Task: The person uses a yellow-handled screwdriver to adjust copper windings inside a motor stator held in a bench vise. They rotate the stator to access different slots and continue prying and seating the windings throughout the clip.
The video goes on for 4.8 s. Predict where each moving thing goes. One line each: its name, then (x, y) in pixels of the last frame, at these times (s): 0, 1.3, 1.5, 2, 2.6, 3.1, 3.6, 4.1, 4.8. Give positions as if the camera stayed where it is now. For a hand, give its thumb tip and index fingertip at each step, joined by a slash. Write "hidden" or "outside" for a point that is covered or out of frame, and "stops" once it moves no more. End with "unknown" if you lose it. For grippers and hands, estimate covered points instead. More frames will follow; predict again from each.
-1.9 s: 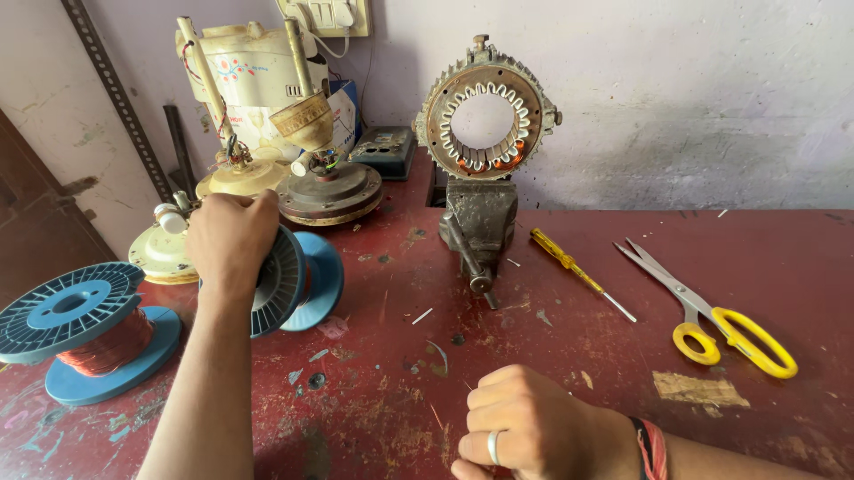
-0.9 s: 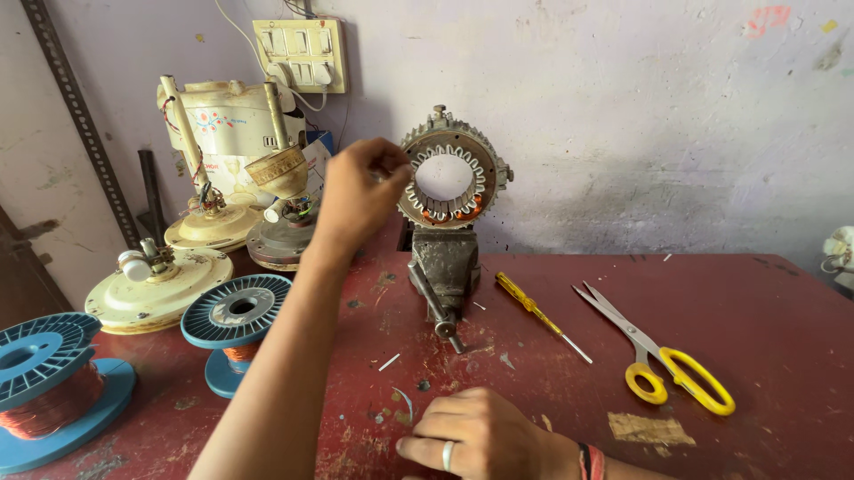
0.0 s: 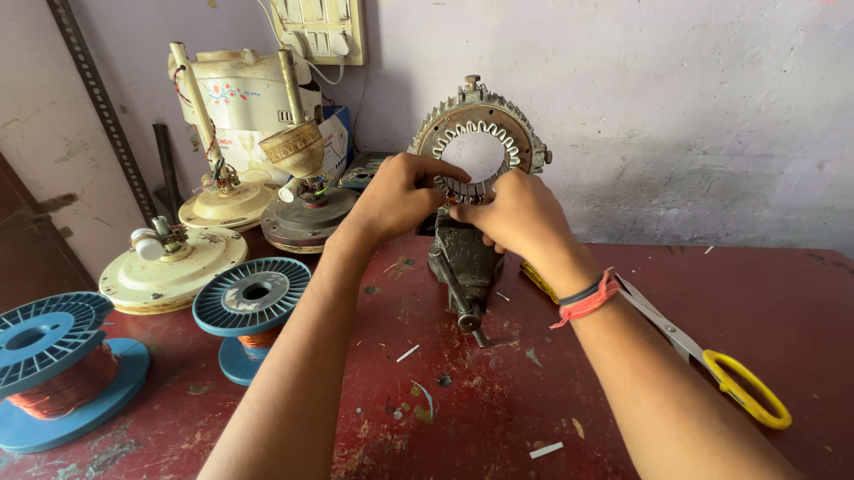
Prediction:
left hand: (439, 203)/(460, 180) (464, 209)/(461, 201) (445, 189)/(445, 190) (447, 188)/(402, 149) (455, 204)/(437, 160) (452, 202)/(457, 178) (450, 202)/(456, 183) (454, 199)/(458, 178) (444, 182)/(456, 177)
right hand: (456, 214)/(481, 225) (499, 173)/(491, 172) (483, 179)/(476, 171) (480, 193)/(465, 159) (466, 201)/(460, 167) (464, 201)/(461, 182) (478, 190)/(484, 165) (428, 219)/(475, 236) (437, 207)/(455, 222)

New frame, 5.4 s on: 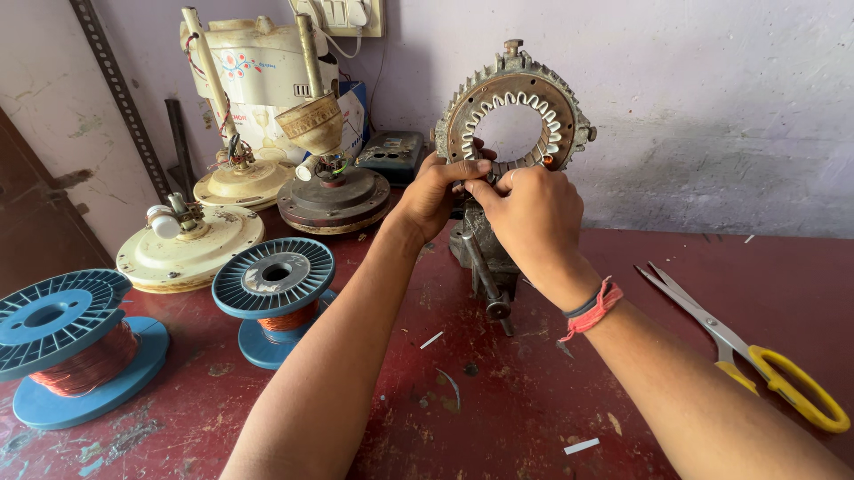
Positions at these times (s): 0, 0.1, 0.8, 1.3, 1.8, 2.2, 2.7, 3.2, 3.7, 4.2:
left hand: (484, 165)/(488, 156) (483, 166)/(486, 158) (483, 178)/(481, 152) (477, 173)/(478, 151) (480, 179)/(483, 172) (476, 179)/(484, 174) (457, 169)/(465, 168) (458, 158)/(474, 165) (472, 173)/(488, 171) (486, 182)/(490, 164)
right hand: (470, 185)/(500, 205) (472, 183)/(493, 201) (511, 153)/(513, 145) (513, 169)/(493, 147) (501, 171)/(503, 145) (489, 196)/(484, 180) (462, 198)/(455, 197) (460, 190)/(452, 186) (486, 191)/(478, 187) (526, 185)/(518, 177)

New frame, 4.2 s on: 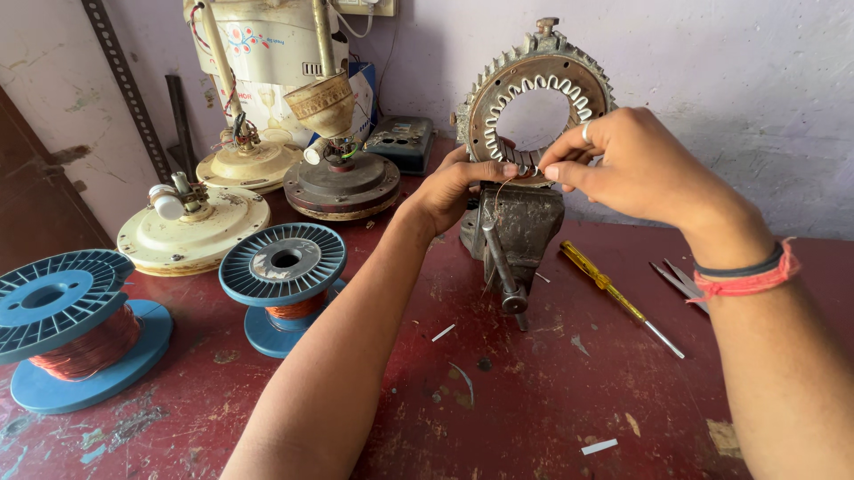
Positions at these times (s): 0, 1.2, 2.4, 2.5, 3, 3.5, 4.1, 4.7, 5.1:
round grey motor stator: (539, 112) (538, 112) (537, 116) (539, 116) (540, 111) (539, 108) (570, 83) (549, 118) (546, 126)
left hand: (510, 170)/(511, 151) (505, 173)/(501, 156) (506, 170)/(499, 129) (512, 175)/(510, 136) (508, 171)/(503, 139) (506, 173)/(504, 136) (547, 135)/(536, 95) (529, 170)/(531, 139) (530, 172)/(524, 137)
right hand: (555, 174)/(546, 166) (506, 285)/(503, 280) (542, 161)/(553, 134) (536, 169)/(541, 135) (538, 177)/(553, 116) (534, 166)/(537, 119) (568, 133)/(562, 105) (554, 154)/(544, 132) (582, 158)/(567, 143)

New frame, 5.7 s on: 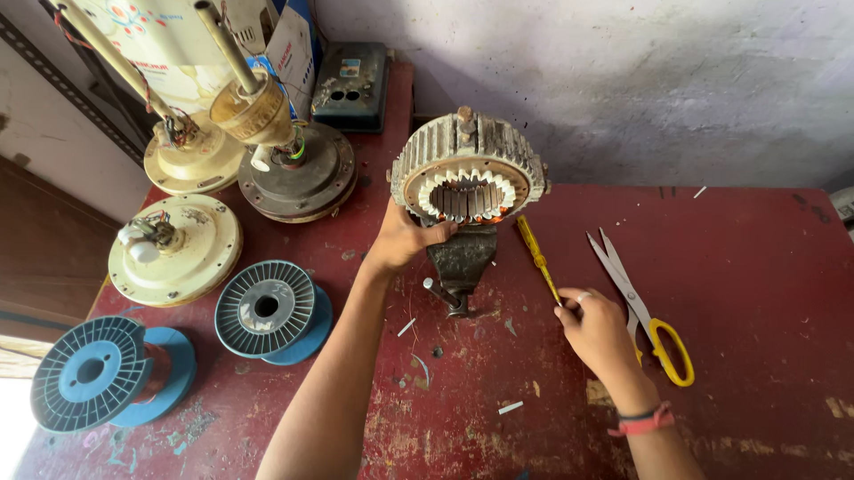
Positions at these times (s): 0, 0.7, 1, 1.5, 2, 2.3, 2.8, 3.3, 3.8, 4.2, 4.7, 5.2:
yellow-handled screwdriver: (540, 263) (614, 330) (565, 287) (527, 276) (517, 308) (528, 309) (531, 306) (534, 302) (530, 298) (514, 303) (504, 309) (494, 309)
right hand: (561, 314)/(562, 296) (529, 277)/(537, 264) (489, 239)/(495, 235) (471, 229)/(479, 228) (474, 244)/(484, 255) (478, 253)/(484, 252) (483, 244)/(489, 246) (487, 240)/(494, 244) (484, 237)/(491, 240) (483, 237)/(487, 242) (476, 243)/(483, 246) (472, 237)/(477, 236)

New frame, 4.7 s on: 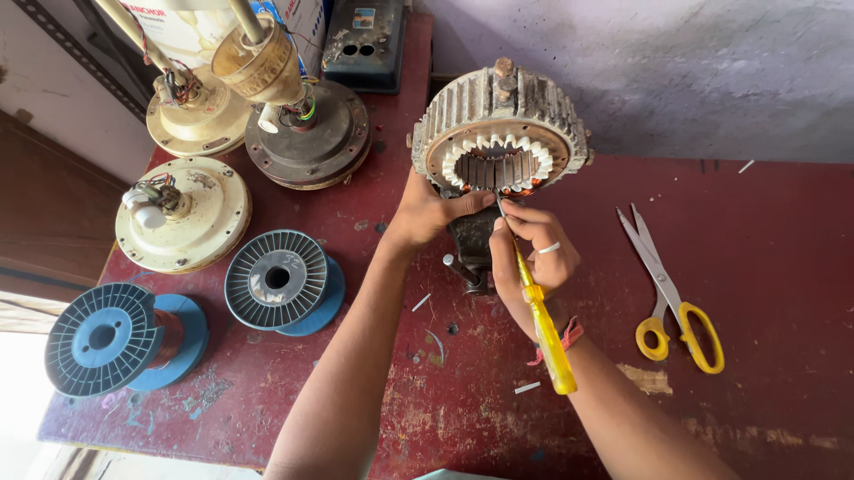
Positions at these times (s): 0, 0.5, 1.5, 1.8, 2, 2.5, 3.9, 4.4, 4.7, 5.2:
yellow-handled screwdriver: (534, 295) (521, 293) (510, 280) (512, 298) (516, 286) (512, 281) (498, 295) (490, 291) (493, 279) (498, 272)
left hand: (490, 198)/(477, 152) (490, 201)/(479, 151) (485, 200)/(478, 157) (486, 199)/(477, 148) (485, 198)/(475, 149) (485, 200)/(479, 157) (477, 201)/(472, 150) stops
right hand: (502, 220)/(510, 223) (498, 213)/(505, 212) (492, 214)/(500, 196) (495, 222)/(502, 210) (498, 212)/(502, 202) (497, 205)/(500, 199) (482, 229)/(493, 226) (477, 216)/(485, 214) (473, 213)/(478, 204) (477, 215)/(485, 200)

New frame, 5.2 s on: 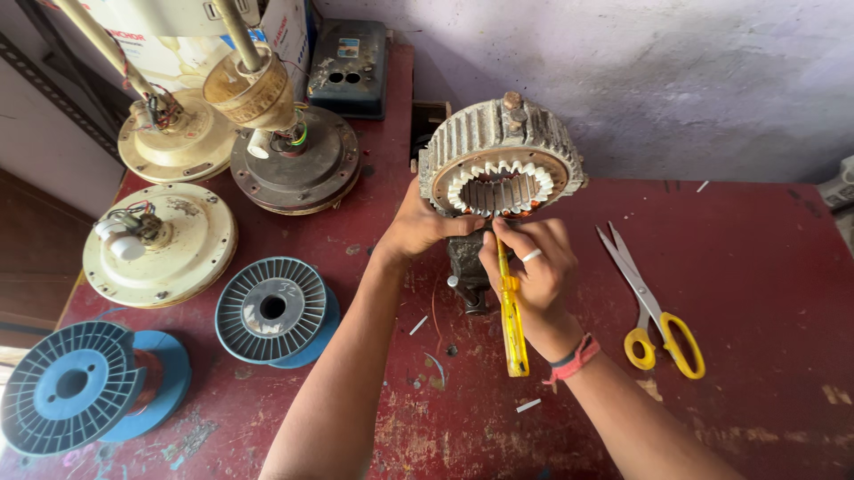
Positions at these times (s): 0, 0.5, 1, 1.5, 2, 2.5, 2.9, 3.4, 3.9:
yellow-handled screwdriver: (508, 289) (513, 299) (550, 311) (565, 310) (565, 300) (566, 285) (565, 308) (572, 296) (573, 296)
right hand: (484, 235)/(495, 220) (491, 247)/(499, 231) (515, 254)/(520, 247) (526, 254)/(529, 246) (512, 251)/(519, 242) (512, 247)/(518, 242) (519, 259)/(526, 259) stops

